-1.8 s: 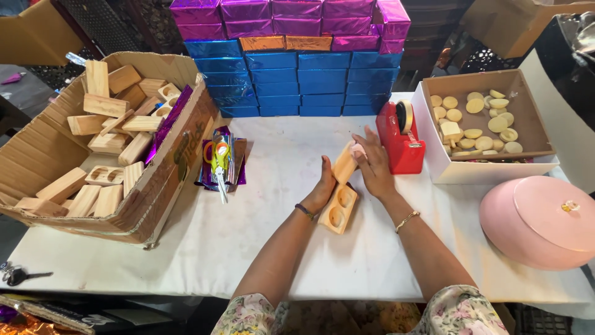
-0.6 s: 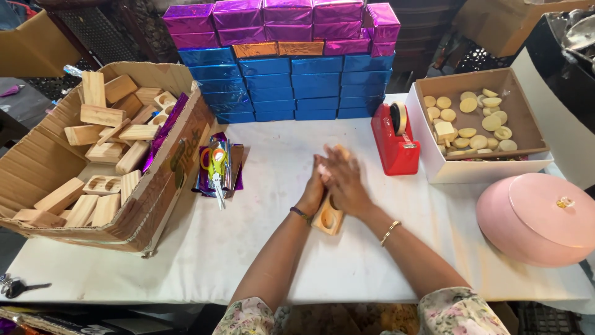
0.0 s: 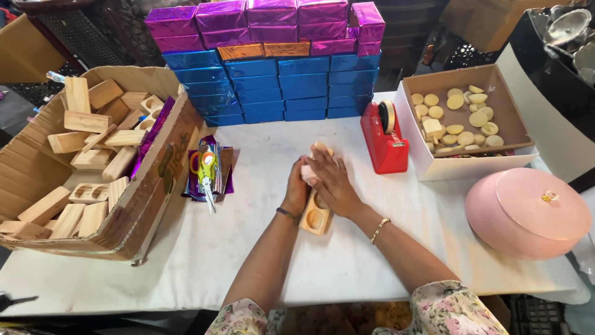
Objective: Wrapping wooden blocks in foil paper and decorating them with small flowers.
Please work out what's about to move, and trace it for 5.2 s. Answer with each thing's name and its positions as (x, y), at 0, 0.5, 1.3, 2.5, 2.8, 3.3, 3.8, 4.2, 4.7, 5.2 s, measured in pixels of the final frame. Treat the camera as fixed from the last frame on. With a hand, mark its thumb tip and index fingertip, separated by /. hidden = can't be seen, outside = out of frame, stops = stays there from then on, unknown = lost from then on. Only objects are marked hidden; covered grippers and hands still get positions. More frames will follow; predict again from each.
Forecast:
wooden box with swivel lid: (318, 197) (319, 196) (329, 199) (337, 200) (326, 192) (331, 184) (304, 182) (322, 186) (320, 185) (307, 182)
small pink cloth: (309, 173) (308, 174) (332, 154) (345, 146) (342, 160) (340, 162) (315, 162) (346, 150) (334, 157) (322, 166)
left hand: (304, 158)/(323, 154) (299, 157)/(327, 157) (309, 161)/(338, 159) (335, 173)/(344, 164) (327, 166)/(324, 151) (334, 173)/(326, 150) (310, 160)/(332, 165) (319, 160)/(332, 157) (318, 158)/(334, 164) (304, 157)/(321, 159)
right hand: (318, 176)/(312, 153) (316, 180)/(313, 158) (333, 166)/(330, 145) (341, 157)/(339, 139) (348, 150)/(336, 149) (351, 152)/(340, 153) (326, 174)/(324, 170) (350, 158)/(347, 147) (332, 168)/(333, 144) (326, 182)/(316, 165)

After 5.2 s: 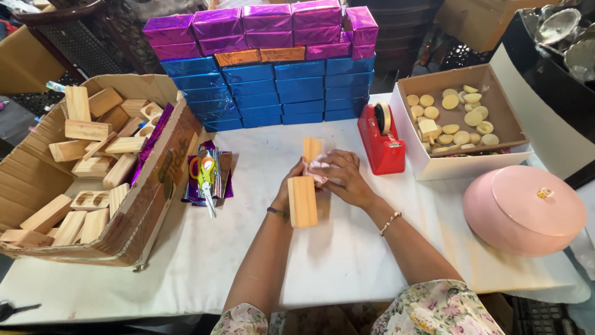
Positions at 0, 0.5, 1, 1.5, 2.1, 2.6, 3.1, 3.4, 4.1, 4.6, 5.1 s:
wooden box with swivel lid: (305, 184) (314, 190) (322, 192) (317, 193) (304, 170) (301, 166) (302, 167) (311, 170) (325, 164) stops
small pink cloth: (319, 168) (329, 159) (337, 151) (334, 154) (326, 157) (309, 176) (314, 174) (320, 171) (334, 168) (329, 170) (327, 171)
left hand: (302, 160)/(318, 161) (311, 161)/(330, 167) (320, 163)/(336, 168) (318, 161)/(335, 167) (287, 155)/(300, 146) (287, 159)/(297, 149) (285, 160)/(301, 147) (301, 164)/(307, 148) (331, 181)/(324, 173) stops
right hand: (324, 184)/(313, 167) (332, 169)/(326, 151) (341, 161)/(334, 143) (334, 166)/(325, 148) (332, 160)/(330, 152) (310, 183)/(308, 169) (313, 188)/(308, 175) (316, 186)/(310, 176) (325, 177)/(324, 161) (323, 182)/(322, 162) (325, 183)/(319, 167)

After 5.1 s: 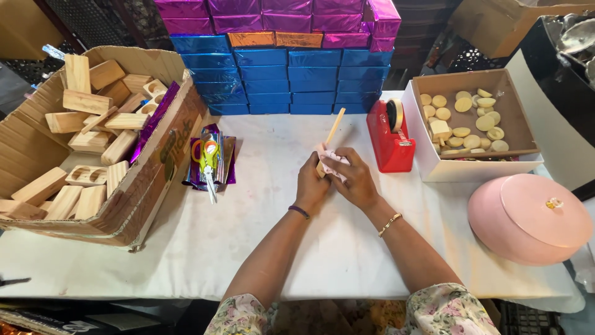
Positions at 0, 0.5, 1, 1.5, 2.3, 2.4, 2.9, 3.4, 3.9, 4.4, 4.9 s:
wooden box with swivel lid: (325, 154) (327, 154) (326, 154) (325, 155) (337, 141) (347, 134) (342, 141) (313, 156) (310, 153) (304, 160) (307, 162)
small pink cloth: (332, 161) (340, 159) (338, 160) (332, 161) (347, 159) (350, 155) (353, 152) (345, 158) (327, 164) (332, 156) (333, 152)
left hand: (331, 171)/(327, 159) (331, 171)/(328, 158) (331, 170)/(328, 157) (332, 171)/(329, 157) (342, 176)/(338, 150) (338, 172)/(340, 151) (320, 158)/(319, 154) (322, 160)/(323, 154) (309, 146)/(326, 145) (302, 149)/(313, 136) (306, 152)/(314, 136)
right hand: (328, 173)/(324, 156) (332, 171)/(328, 152) (328, 167)/(330, 149) (328, 172)/(326, 154) (332, 168)/(343, 143) (339, 164)/(347, 142) (338, 162)/(357, 140) (345, 171)/(338, 149) (328, 181)/(321, 154) (331, 173)/(324, 153) (333, 165)/(327, 150)

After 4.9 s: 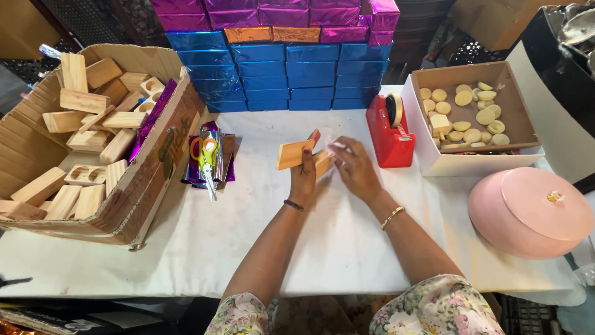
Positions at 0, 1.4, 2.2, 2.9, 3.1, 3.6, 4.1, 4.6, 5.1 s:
wooden box with swivel lid: (306, 158) (295, 154) (303, 158) (302, 156) (307, 158) (310, 159) (313, 157) (305, 149) (323, 166)
small pink cloth: (332, 148) (320, 155) (332, 163) (321, 167) (331, 160) (333, 156) (340, 159) (339, 144) (344, 149)
left hand: (305, 148)/(313, 133) (306, 148)/(315, 140) (308, 144)/(315, 138) (309, 145)/(318, 145) (312, 146)/(321, 148) (315, 148)/(321, 146) (320, 149)/(322, 149) (325, 160)/(317, 142) (338, 168)/(337, 147)
right hand: (332, 161)/(327, 146) (326, 165)/(328, 149) (328, 183)/(326, 155) (319, 185)/(320, 152) (325, 182)/(329, 151) (325, 183)/(334, 147) (330, 179)/(339, 142) (334, 164)/(337, 137) (345, 154)/(344, 137)

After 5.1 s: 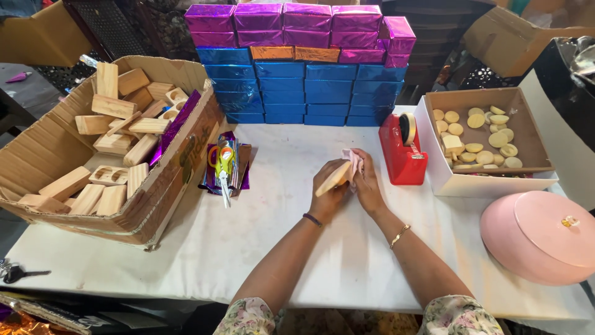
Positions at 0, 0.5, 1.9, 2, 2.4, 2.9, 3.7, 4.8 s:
wooden box with swivel lid: (334, 178) (331, 175) (317, 173) (315, 173) stops
small pink cloth: (354, 163) (351, 156) (335, 166) (336, 166) (339, 172) (344, 175) (336, 188) (333, 188)
left hand: (348, 180)/(348, 161) (345, 180)/(348, 161) (343, 174)/(342, 163) (341, 175)/(340, 163) (324, 160)/(331, 161) (314, 157)/(327, 164) (317, 160)/(330, 165) (315, 160)/(329, 169)
right hand: (355, 168)/(354, 151) (350, 165)/(355, 148) (332, 182)/(334, 159) (337, 180)/(333, 160) (346, 179)/(339, 160) (346, 186)/(340, 167) (337, 195)/(331, 176) (335, 195)/(329, 179)

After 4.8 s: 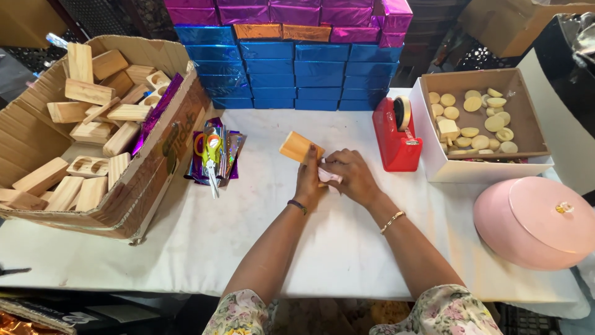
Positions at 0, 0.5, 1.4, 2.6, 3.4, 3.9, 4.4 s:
small pink cloth: (328, 175) (327, 176) (336, 167) (341, 166) (351, 161) (349, 155) (316, 164)
left hand: (310, 147)/(324, 155) (313, 146)/(320, 152) (308, 146)/(328, 153) (301, 144)/(321, 155) (300, 145)/(316, 154) (297, 149)/(314, 156) (296, 149)/(322, 149)
right hand: (331, 182)/(324, 165) (329, 181)/(322, 167) (337, 172)/(332, 153) (338, 182)/(338, 155) (342, 170)/(339, 151) (342, 157)/(344, 150) (321, 184)/(316, 154)

